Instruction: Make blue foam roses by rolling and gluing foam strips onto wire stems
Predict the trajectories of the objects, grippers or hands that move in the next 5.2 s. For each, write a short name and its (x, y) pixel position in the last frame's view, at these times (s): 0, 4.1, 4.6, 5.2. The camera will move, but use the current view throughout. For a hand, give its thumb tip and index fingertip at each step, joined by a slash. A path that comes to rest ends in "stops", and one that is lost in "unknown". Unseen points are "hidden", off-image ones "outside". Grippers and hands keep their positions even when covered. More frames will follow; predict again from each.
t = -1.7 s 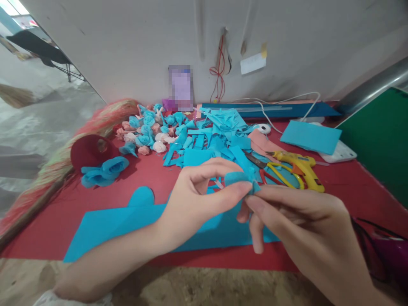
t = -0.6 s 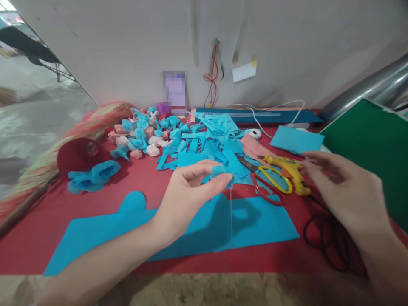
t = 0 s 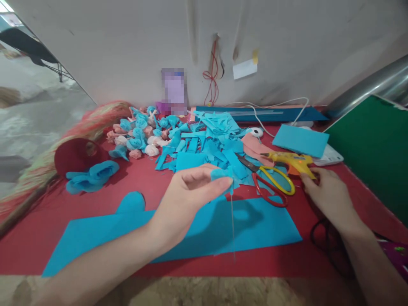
blue foam petal on wire stem: (223, 178) (232, 191) (218, 181) (213, 167)
left hand: (232, 178)/(225, 191) (240, 192)/(230, 201) (224, 178)/(229, 191) (222, 168)/(217, 180)

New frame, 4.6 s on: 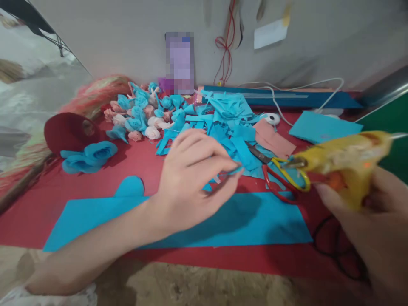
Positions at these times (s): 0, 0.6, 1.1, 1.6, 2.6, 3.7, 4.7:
blue foam petal on wire stem: (229, 173) (227, 153) (225, 166) (227, 166) (225, 165) (241, 166) (230, 168)
left hand: (238, 169)/(244, 186) (242, 155)/(232, 172) (245, 164)/(236, 185) (246, 167)/(241, 186) (243, 163)/(241, 180) (230, 157)/(224, 203) unknown

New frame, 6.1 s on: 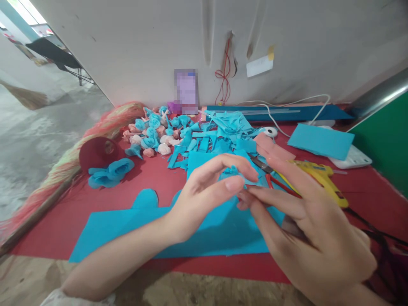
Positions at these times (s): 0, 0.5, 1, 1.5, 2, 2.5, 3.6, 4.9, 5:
blue foam petal on wire stem: (232, 175) (229, 179) (231, 188) (228, 180) (229, 186) (232, 193) (229, 197) (231, 222) (233, 222)
left hand: (246, 179)/(259, 187) (244, 179)/(250, 196) (244, 178)/(254, 176) (243, 183)/(241, 180) (235, 183)/(230, 188) (235, 174)/(237, 183) (238, 171)/(242, 173) (201, 134)/(203, 158) (215, 144)/(213, 168)
right hand: (252, 194)/(246, 172) (249, 194)/(243, 176) (242, 198)/(228, 177) (250, 196)/(236, 172) (249, 191)/(236, 170) (250, 186)/(251, 150) (243, 205)/(242, 164) (246, 234)/(226, 169) (248, 236)/(227, 169)

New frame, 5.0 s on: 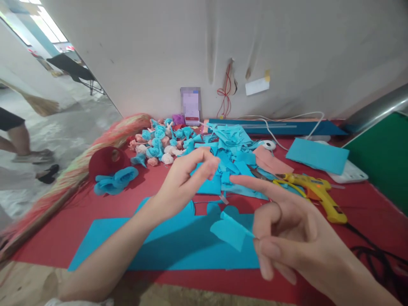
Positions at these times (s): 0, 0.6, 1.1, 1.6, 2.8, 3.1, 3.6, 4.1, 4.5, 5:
blue foam petal on wire stem: (231, 231) (229, 213) (237, 201) (242, 204) (239, 223) (239, 225) (243, 227) (240, 229) (240, 228) (244, 226)
left hand: (216, 161)/(214, 181) (231, 182)/(232, 188) (223, 170)/(216, 182) (217, 164)/(219, 170) (236, 206)/(241, 222) (241, 208)/(242, 225) (243, 214)/(243, 220) (250, 227)/(243, 229) (250, 225)/(242, 229) (251, 230)/(245, 226)
right hand: (244, 244)/(227, 182) (243, 219)/(228, 184) (245, 203)/(237, 193) (252, 206)/(246, 201) (248, 219)/(245, 224) (250, 220)/(250, 232) (252, 224)/(254, 236) (250, 225)/(253, 244) (248, 228)/(247, 240) (252, 226)/(249, 236)

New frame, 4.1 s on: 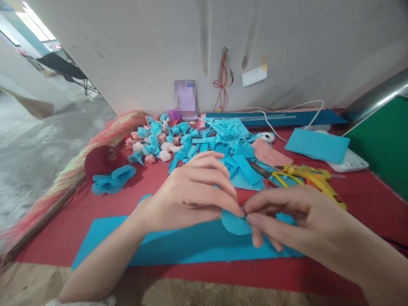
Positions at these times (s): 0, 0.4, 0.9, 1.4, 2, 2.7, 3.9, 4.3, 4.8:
blue foam petal on wire stem: (236, 222) (235, 221) (240, 219) (239, 220) (237, 220) (238, 212) (242, 193) (248, 195) (250, 198)
left hand: (244, 220)/(238, 222) (244, 218)/(237, 222) (246, 223)/(240, 219) (248, 223)/(239, 224) (249, 225)/(239, 223) (244, 224)/(237, 221) (245, 203)/(255, 197) (236, 190)/(250, 193) (247, 197)/(260, 200)
right hand: (247, 218)/(250, 237) (244, 221)/(243, 233) (248, 219)/(245, 229) (245, 215)/(247, 230) (238, 215)/(241, 224) (238, 217)/(241, 227) (251, 205)/(247, 209) (263, 195)/(258, 206) (262, 193)/(256, 201)

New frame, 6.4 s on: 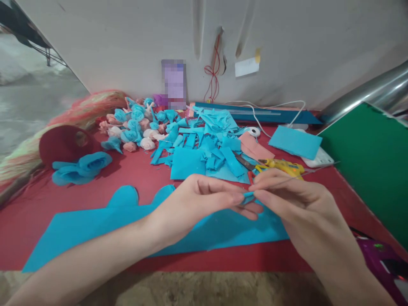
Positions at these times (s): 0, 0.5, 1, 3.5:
blue foam petal on wire stem: (248, 198) (246, 197) (242, 187) (228, 177)
left hand: (247, 198)/(264, 206) (245, 196)/(262, 209) (240, 183)/(245, 196) (227, 174)/(235, 183)
right hand: (252, 193)/(254, 196) (250, 193)/(256, 195) (300, 164)/(298, 161) unknown

